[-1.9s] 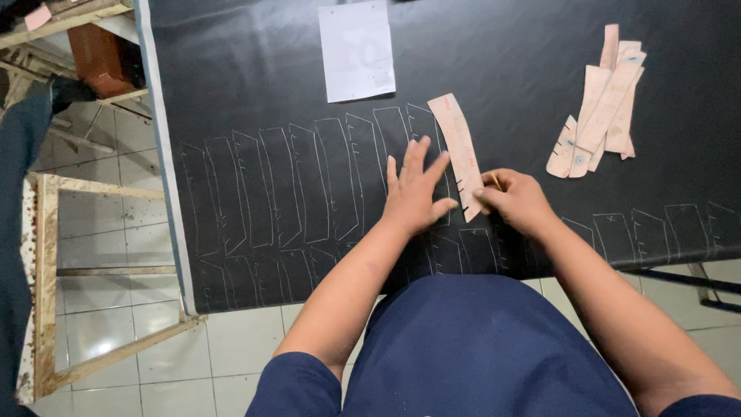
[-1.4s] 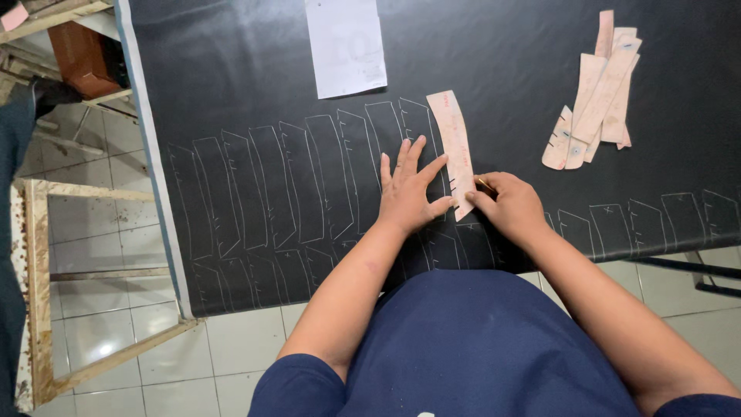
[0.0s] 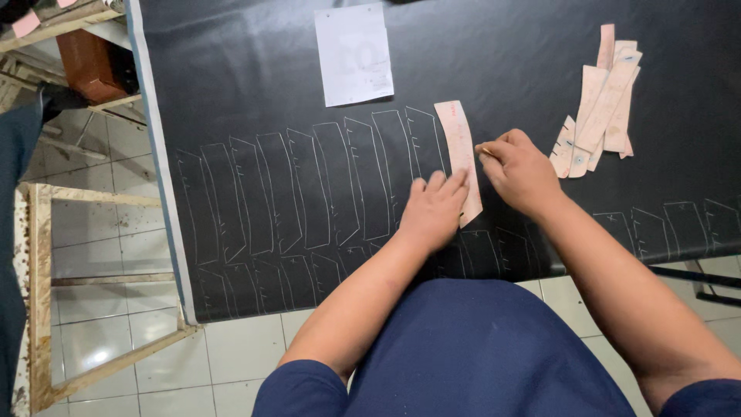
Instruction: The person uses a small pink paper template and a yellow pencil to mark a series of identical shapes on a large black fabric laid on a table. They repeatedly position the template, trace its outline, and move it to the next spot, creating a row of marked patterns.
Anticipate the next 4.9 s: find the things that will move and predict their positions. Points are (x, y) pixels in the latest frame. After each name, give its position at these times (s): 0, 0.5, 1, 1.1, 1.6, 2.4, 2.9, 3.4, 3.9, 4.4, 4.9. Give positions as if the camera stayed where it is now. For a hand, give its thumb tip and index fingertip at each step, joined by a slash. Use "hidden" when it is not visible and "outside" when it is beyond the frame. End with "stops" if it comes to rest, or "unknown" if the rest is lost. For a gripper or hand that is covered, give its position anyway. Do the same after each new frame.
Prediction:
yellow pencil: (485, 151) (489, 175) (488, 155) (482, 141) (451, 173) (430, 96) (455, 87) (478, 190) (481, 217) (468, 215) (464, 194)
left hand: (458, 210)/(465, 186) (455, 209)/(464, 184) (464, 212)/(464, 195) (472, 207)/(464, 180) (469, 211)/(462, 192) (466, 196)/(461, 181) (462, 194)/(460, 184) (455, 202)/(461, 182) (459, 209)/(460, 176) (450, 183)/(458, 185) (447, 176)/(456, 179)
right hand: (485, 161)/(481, 151) (481, 206)/(477, 161) (482, 159)/(482, 154) (483, 149)/(483, 144) (449, 175)/(453, 173) (426, 98)/(430, 94) (451, 83)/(453, 80) (484, 194)/(483, 188) (485, 221)/(485, 215) (472, 218)/(471, 212) (468, 196)/(470, 191)

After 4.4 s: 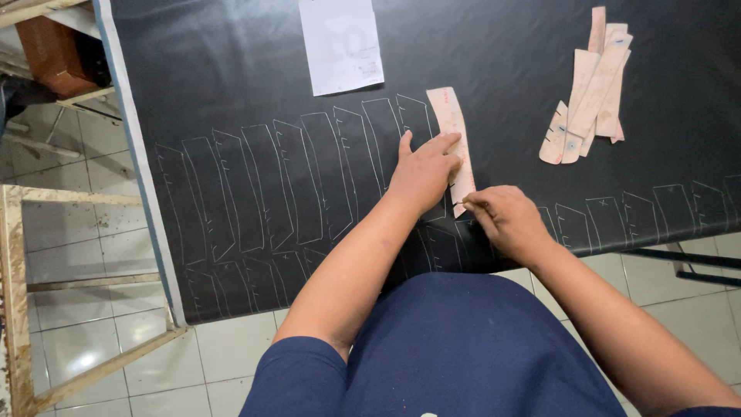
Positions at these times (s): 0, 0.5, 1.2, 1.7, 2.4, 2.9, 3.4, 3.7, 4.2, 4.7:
pink notched paper template: (459, 151) (456, 149) (455, 149) (460, 149) (460, 149) (460, 149) (460, 149) (460, 149) (454, 149) (498, 144)
yellow pencil: (465, 204) (461, 183) (481, 165) hidden hidden hidden hidden hidden (484, 137) (533, 129)
left hand: (447, 172)/(454, 173) (443, 164)/(452, 168) (432, 168)/(454, 159) (462, 164)/(461, 125) (476, 171)/(475, 135) (487, 173)/(487, 136) (474, 175)/(469, 136) (472, 180)/(467, 139) (468, 184)/(457, 127) (488, 180)/(478, 138)
right hand: (470, 207)/(468, 201) (466, 185)/(467, 180) (481, 166)/(479, 166) (576, 146)/(590, 137) (583, 153)/(601, 144) (600, 157)/(618, 145) (574, 162)/(588, 142) (562, 147)/(568, 128) (470, 147)/(472, 145) (515, 141)/(517, 129)

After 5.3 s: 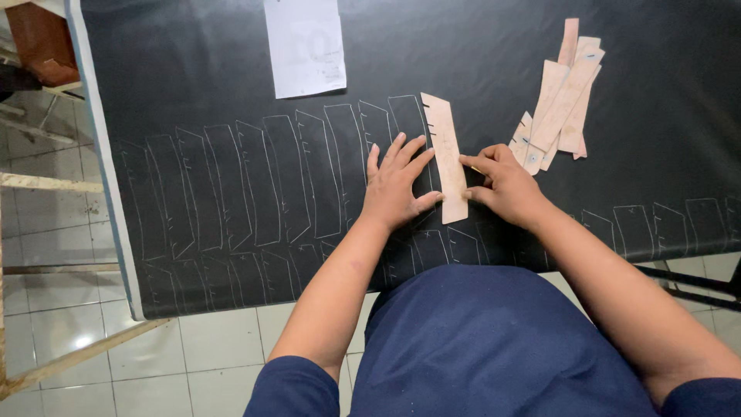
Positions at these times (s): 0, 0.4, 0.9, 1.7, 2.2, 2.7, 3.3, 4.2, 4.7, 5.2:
pink notched paper template: (447, 158) (447, 156) (447, 157) (447, 156) (448, 154) (444, 138) (444, 149) (443, 148) (445, 150) (446, 154)
yellow pencil: (477, 169) (476, 169) (475, 169) (475, 168) (447, 136) (428, 156) (426, 116) (417, 82) (448, 94) (467, 208)
left hand: (441, 198)/(430, 150) (439, 197)/(430, 150) (440, 198)/(438, 166) (442, 203)/(439, 163) (450, 197)/(446, 171) (448, 199)/(438, 176) (449, 197)/(444, 176) (446, 194)/(442, 176) (436, 194)/(442, 181) (439, 203)/(444, 173)
right hand: (467, 196)/(463, 159) (466, 195)/(461, 158) (465, 194)/(461, 158) (465, 194)/(462, 157) (450, 143)/(449, 137) (425, 158)/(429, 154) (424, 115)/(426, 113) (415, 83)/(417, 80) (449, 91)/(451, 87) (474, 214)/(472, 207)

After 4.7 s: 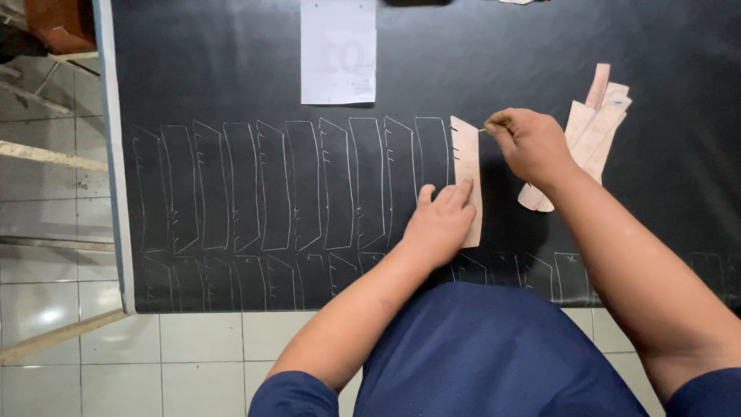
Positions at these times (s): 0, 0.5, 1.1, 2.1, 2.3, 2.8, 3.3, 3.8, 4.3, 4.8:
pink notched paper template: (468, 178) (470, 184) (475, 189) (478, 180) (476, 171) (479, 151) (517, 181) stops
yellow pencil: (486, 129) (491, 243) (472, 258) (566, 185) (563, 182) (554, 174) (548, 192) (542, 210) stops
pile of pink paper templates: (592, 136) (592, 136) (592, 136) (611, 121) (650, 65) (648, 76) stops
left hand: (460, 225)/(467, 212) (461, 233)/(470, 204) (462, 227)/(468, 199) (498, 246)/(495, 190) (495, 235)/(487, 181) (459, 200)/(449, 190) (501, 217)/(503, 172) (503, 225)/(507, 179) stops
right hand: (488, 126)/(489, 121) (498, 251)/(496, 243) (475, 267)/(472, 259) (567, 190)/(560, 168) (612, 134)/(611, 114) (541, 173)/(528, 181) (531, 207)/(527, 206) (531, 220)/(529, 193) stops

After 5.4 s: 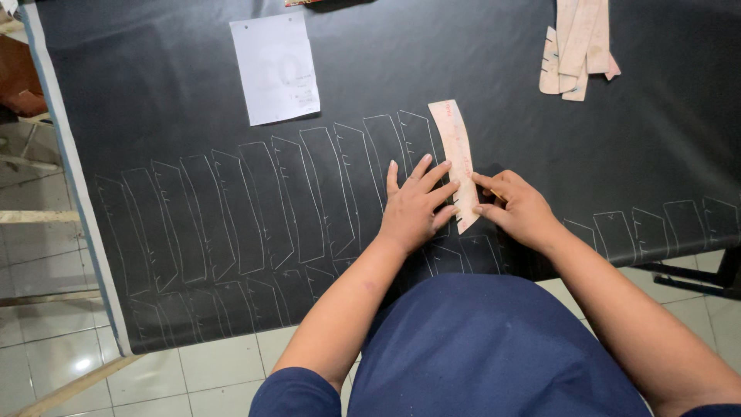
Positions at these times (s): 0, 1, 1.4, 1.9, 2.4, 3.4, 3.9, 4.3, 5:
yellow pencil: (490, 191) (436, 126) (425, 96) (462, 117) (485, 213) (467, 219) (461, 198) (459, 191) (495, 169)
left hand: (454, 210)/(457, 183) (465, 209)/(458, 194) (467, 206)/(460, 191) (463, 206)/(462, 191) (452, 200)/(455, 196) (449, 186)/(460, 181) (447, 181)/(456, 182) (445, 180)/(456, 178) (452, 197)/(454, 165)
right hand: (480, 210)/(473, 177) (434, 127)/(436, 125) (425, 98)/(427, 94) (461, 119)/(463, 115) (491, 219)/(488, 213) (472, 224)/(470, 218) (471, 205)/(466, 200) (466, 195)/(463, 190) (487, 174)/(479, 168)

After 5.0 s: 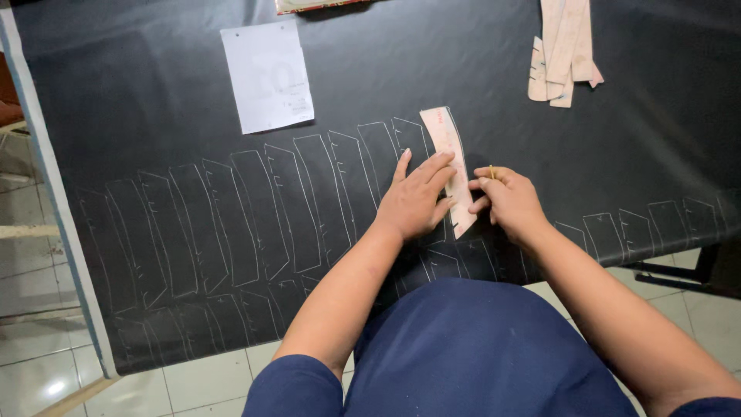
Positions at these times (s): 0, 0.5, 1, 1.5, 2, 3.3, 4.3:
pink notched paper template: (454, 170) (458, 141) (497, 175) (509, 171) (512, 173) (510, 173) (495, 159)
yellow pencil: (492, 174) (507, 162) (523, 150) (542, 195) (547, 199) (542, 200) (497, 185)
left hand: (451, 202)/(452, 171) (456, 201)/(434, 143) (476, 207)/(465, 159) (502, 215)/(496, 171) (505, 238)/(498, 179) (502, 233)/(504, 191) (509, 221)/(497, 194)
right hand: (484, 179)/(476, 173) (484, 158)/(478, 155) (513, 166)/(515, 156) (531, 221)/(527, 182) (530, 227)/(529, 186) (532, 225)/(529, 190) (498, 190)/(496, 184)

